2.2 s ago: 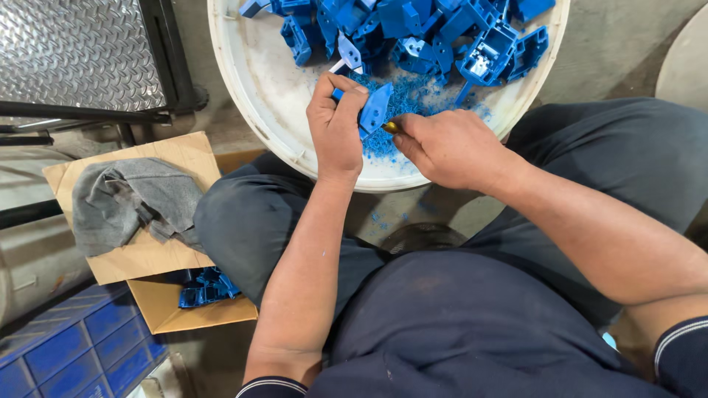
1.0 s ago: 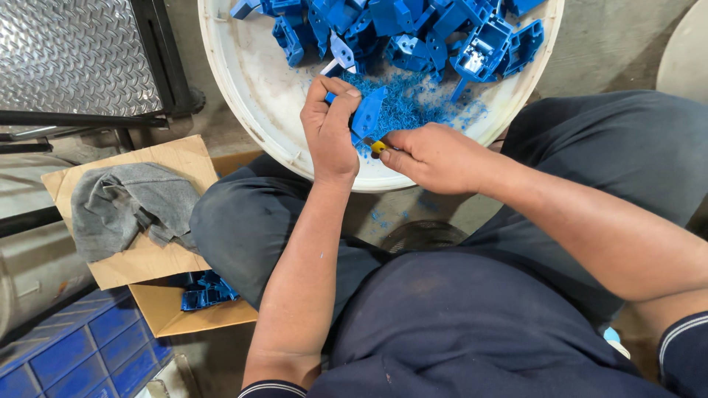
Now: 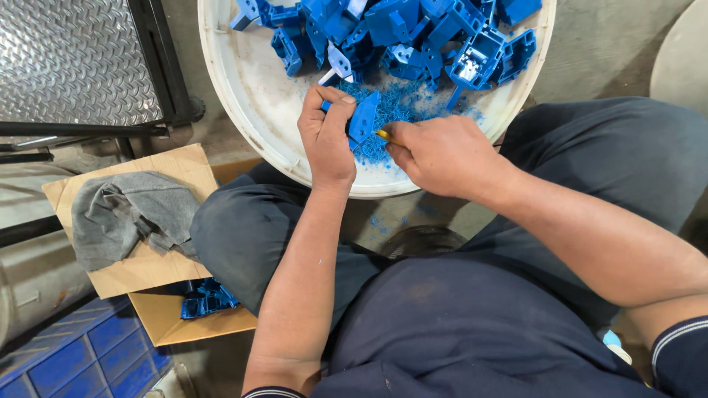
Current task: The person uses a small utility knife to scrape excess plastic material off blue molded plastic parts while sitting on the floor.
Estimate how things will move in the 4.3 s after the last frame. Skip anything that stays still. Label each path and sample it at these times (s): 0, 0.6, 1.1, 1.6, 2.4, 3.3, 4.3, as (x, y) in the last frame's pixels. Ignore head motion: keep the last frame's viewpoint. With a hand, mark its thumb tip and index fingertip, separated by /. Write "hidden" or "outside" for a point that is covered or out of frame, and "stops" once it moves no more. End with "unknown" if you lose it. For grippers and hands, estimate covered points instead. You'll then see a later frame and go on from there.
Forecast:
blue molded plastic part: (362, 117) (366, 118) (372, 121) (387, 144) (409, 177) (468, 160) (477, 161)
yellow utility knife: (384, 135) (393, 139) (432, 140) (435, 140) (419, 160) (480, 141) (490, 140)
white drum with round lid: (376, 44) (376, 44) (376, 44) (376, 44) (366, 67) (423, 52) (425, 73)
left hand: (347, 100)/(343, 109) (352, 97)/(348, 107) (366, 108)/(363, 101) unknown
right hand: (388, 149)/(389, 135) (394, 153)/(402, 143) (438, 162)/(430, 148) (428, 161)/(431, 149) (418, 171)/(423, 162) (447, 150)/(462, 139) (442, 147)/(452, 141)

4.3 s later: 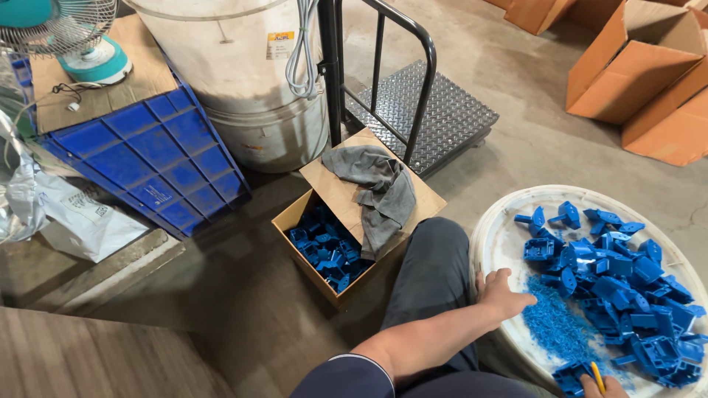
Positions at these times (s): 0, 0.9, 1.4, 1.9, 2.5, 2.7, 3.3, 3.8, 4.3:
blue molded plastic part: (573, 378) (559, 369) (529, 347) (523, 359) (545, 347) (543, 339) (540, 338) (530, 334) (529, 340)
yellow utility knife: (597, 377) (582, 367) (540, 341) (540, 362) (582, 361) (588, 360) (584, 358) (567, 357) (542, 362)
white drum with round lid: (603, 301) (592, 293) (590, 260) (577, 278) stops
left hand: (536, 301)/(508, 268) (539, 302)/(511, 264) (486, 303)/(477, 269) (521, 372)/(529, 335) (545, 375)/(551, 324) (542, 367)/(547, 318) (543, 365)/(546, 314) (535, 365)/(542, 329) (526, 363)/(544, 339)
right hand: (558, 345)/(568, 349) (563, 357)/(583, 370) (539, 345)/(551, 355) (529, 364)/(532, 361) (578, 352)/(558, 338) (567, 361)/(559, 332) (561, 352)/(553, 343) (570, 364)/(559, 346) (546, 371)/(549, 358)

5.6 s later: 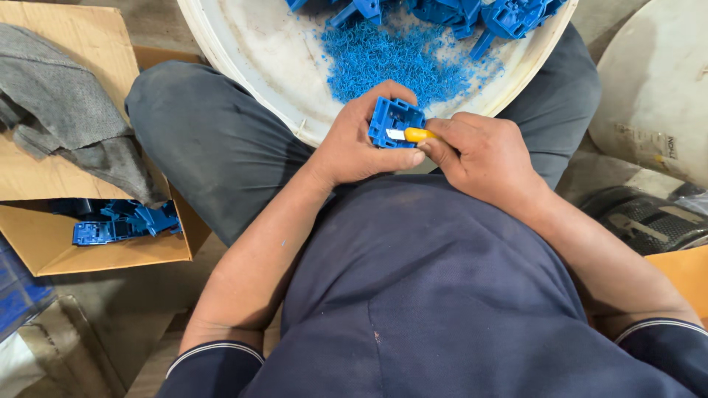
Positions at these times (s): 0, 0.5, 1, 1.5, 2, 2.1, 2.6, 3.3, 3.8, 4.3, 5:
yellow utility knife: (417, 135) (419, 136) (422, 123) (442, 120) (432, 128) (430, 132) stops
left hand: (419, 160)/(414, 110) (425, 157)/(416, 107) (435, 152)/(415, 99) (426, 149)/(411, 96) (419, 147)/(406, 96) (418, 151)/(409, 101) (421, 157)/(415, 107) (422, 151)/(412, 105) (415, 147)/(408, 102) (411, 148)/(412, 109) (410, 150)/(414, 111)
right hand: (423, 147)/(426, 130) (426, 142)/(427, 129) (429, 134)/(427, 122) (451, 121)/(432, 137) (443, 133)/(441, 128) (438, 138)/(434, 126) (432, 141)/(429, 128) (428, 139)/(429, 125) (437, 133)/(436, 129) (433, 135)/(440, 139) (431, 134)/(440, 141)

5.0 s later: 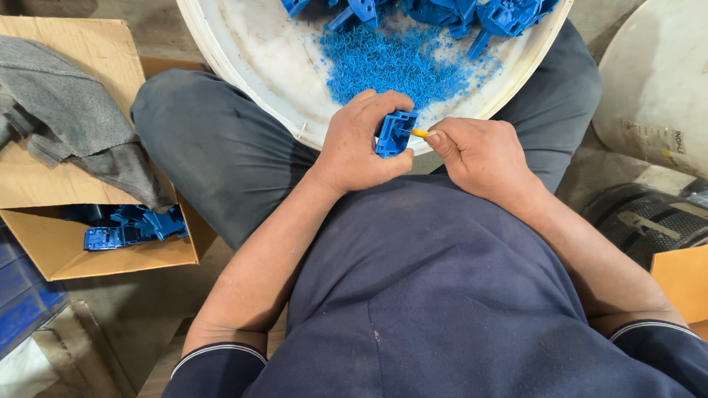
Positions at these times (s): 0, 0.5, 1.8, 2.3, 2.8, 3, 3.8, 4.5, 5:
blue molded plastic part: (395, 133) (394, 134) (399, 126) (402, 126) (393, 115) (394, 117) (398, 122) stops
yellow utility knife: (421, 134) (419, 133) (421, 122) (416, 122) (420, 119) (422, 120) (421, 119) (422, 128) (420, 127)
left hand: (405, 150)/(408, 111) (404, 150)/(407, 112) (435, 150)/(410, 100) (438, 153)/(410, 100) (430, 140)/(410, 100) (429, 141)/(408, 99) (433, 153)/(411, 102) (425, 153)/(410, 105) (426, 153)/(410, 104)
right hand: (427, 134)/(436, 140) (425, 135)/(438, 141) (432, 121)/(442, 138) (423, 128)/(437, 134) (425, 127)/(425, 139) (427, 131)/(428, 128) (424, 128)/(429, 127) (429, 136)/(425, 119) (427, 135)/(422, 116)

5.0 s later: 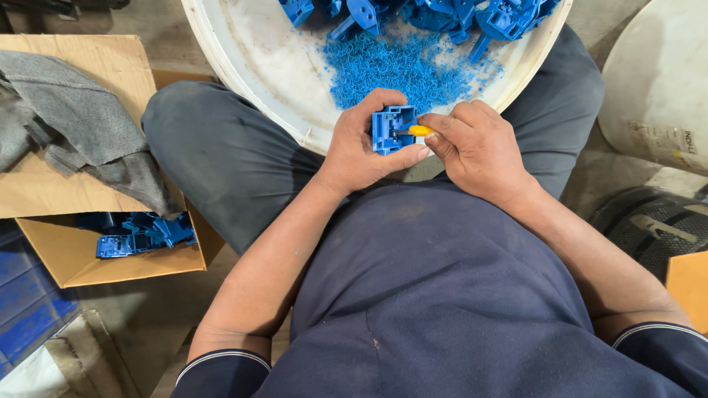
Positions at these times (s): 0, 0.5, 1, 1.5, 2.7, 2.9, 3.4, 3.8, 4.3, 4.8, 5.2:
yellow utility knife: (419, 130) (419, 130) (419, 133) (417, 144) (415, 137) (417, 136) (420, 140) (417, 148) (424, 138) (418, 140) (423, 135)
right hand: (426, 138)/(421, 120) (426, 137)/(421, 120) (425, 137)/(426, 131) (424, 147)/(420, 146) (421, 147)/(422, 131) (425, 141)/(422, 131) (427, 143)/(428, 140) (423, 153)/(426, 146) (430, 142)/(429, 135) (425, 145)/(430, 145) (427, 139)/(431, 136)

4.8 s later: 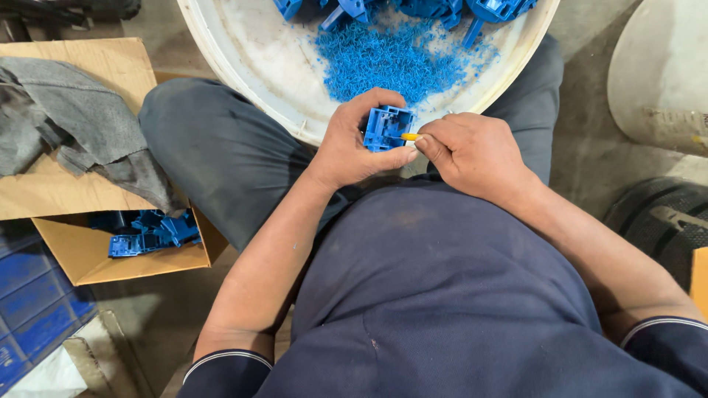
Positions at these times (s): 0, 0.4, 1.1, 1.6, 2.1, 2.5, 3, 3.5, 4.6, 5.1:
blue molded plastic part: (387, 128) (388, 129) (389, 131) (387, 132) (387, 136) (358, 122) (367, 141) (396, 140) (395, 114) (365, 117)
yellow utility knife: (410, 137) (414, 132) (414, 133) (422, 132) (413, 141) (431, 128) (435, 130) (417, 138) (440, 108) (425, 100)
left hand: (413, 157)/(402, 113) (415, 156)/(403, 111) (414, 157)/(403, 108) (413, 161)/(401, 107) (410, 167)/(402, 116) (375, 144)/(358, 94) (387, 157)/(364, 111) (388, 152)/(389, 103) (403, 150)/(365, 87) (368, 129)/(354, 92)
right hand: (417, 142)/(423, 141) (419, 136)/(423, 132) (418, 137)/(423, 134) (426, 135)/(432, 135) (420, 146)/(424, 138) (435, 132)/(436, 127) (440, 133)/(432, 129) (400, 153)/(413, 114) (422, 112)/(418, 99) (427, 110)/(414, 92)

